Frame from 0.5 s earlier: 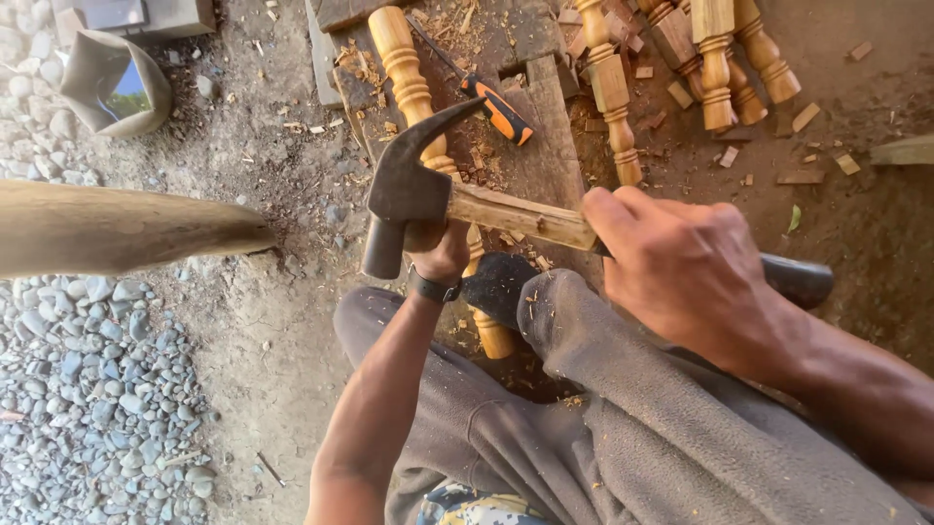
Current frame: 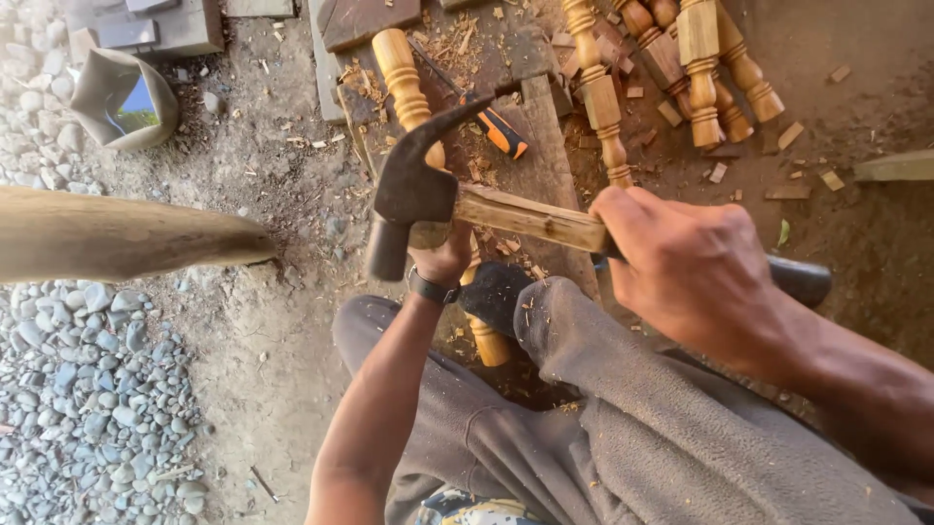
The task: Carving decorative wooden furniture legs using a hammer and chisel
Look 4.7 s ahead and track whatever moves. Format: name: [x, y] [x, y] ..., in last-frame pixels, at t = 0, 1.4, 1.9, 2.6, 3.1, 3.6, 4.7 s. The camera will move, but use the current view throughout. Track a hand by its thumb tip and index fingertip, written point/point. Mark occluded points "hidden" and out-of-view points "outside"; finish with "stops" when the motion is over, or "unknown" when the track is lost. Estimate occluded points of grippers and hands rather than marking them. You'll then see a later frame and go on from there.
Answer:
claw hammer with wooden handle: [537, 222] [540, 200] [540, 201] [540, 214] [553, 208] [518, 204] [742, 185]
wood-handled chisel: [429, 233] [375, 150] [410, 185] [447, 224] [455, 223] [445, 228] [494, 245]
left hand: [465, 223]/[454, 215] [412, 142]/[414, 150] [453, 206]/[442, 194] [478, 218]/[466, 210] [469, 217]/[459, 205] [465, 217]/[455, 199] [535, 257]/[535, 248]
right hand: [618, 225]/[614, 227] [593, 249]/[596, 241] [589, 231]/[594, 231] [626, 221]/[622, 225] [622, 229]/[617, 222] [572, 247]/[577, 229] [650, 248]/[676, 255]

